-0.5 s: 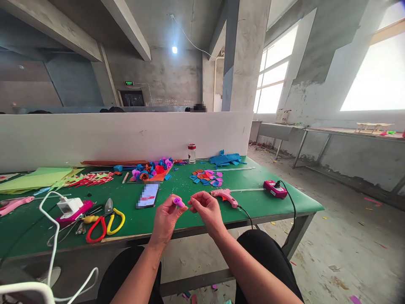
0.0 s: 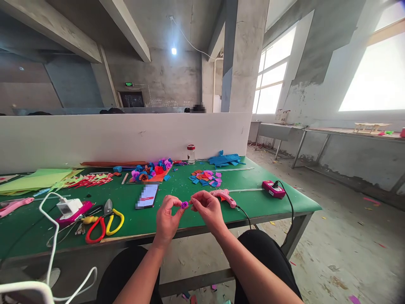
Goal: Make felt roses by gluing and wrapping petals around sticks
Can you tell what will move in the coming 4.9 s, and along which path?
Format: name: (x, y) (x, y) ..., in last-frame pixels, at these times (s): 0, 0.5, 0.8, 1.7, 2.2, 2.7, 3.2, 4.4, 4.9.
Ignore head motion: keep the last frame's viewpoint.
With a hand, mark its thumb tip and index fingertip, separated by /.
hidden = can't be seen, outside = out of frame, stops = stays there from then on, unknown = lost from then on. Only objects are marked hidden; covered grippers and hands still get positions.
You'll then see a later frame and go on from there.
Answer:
purple felt rose: (184, 205) (185, 199) (192, 193) (192, 193) (187, 197) (187, 195) (189, 192) stops
left hand: (186, 203)/(182, 208) (188, 201)/(181, 206) (195, 207)/(191, 203) (195, 206)/(195, 205) (195, 207)/(193, 206) stops
right hand: (191, 199)/(193, 201) (184, 206)/(184, 203) (190, 199)/(191, 200) (188, 200)/(188, 203) (186, 200)/(189, 207) (188, 201)/(191, 206) (188, 200)/(187, 198) (198, 189)/(188, 198) (187, 201)/(188, 201)

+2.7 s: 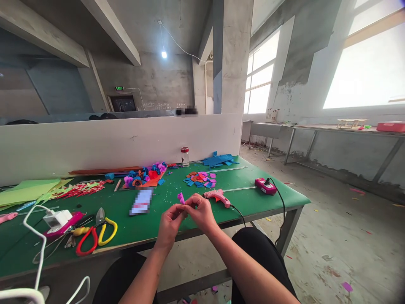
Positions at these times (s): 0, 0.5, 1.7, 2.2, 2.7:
right hand: (182, 205)/(185, 210) (182, 204)/(180, 202) (191, 192)/(182, 202) (181, 205)/(182, 204) (183, 202)/(183, 206)

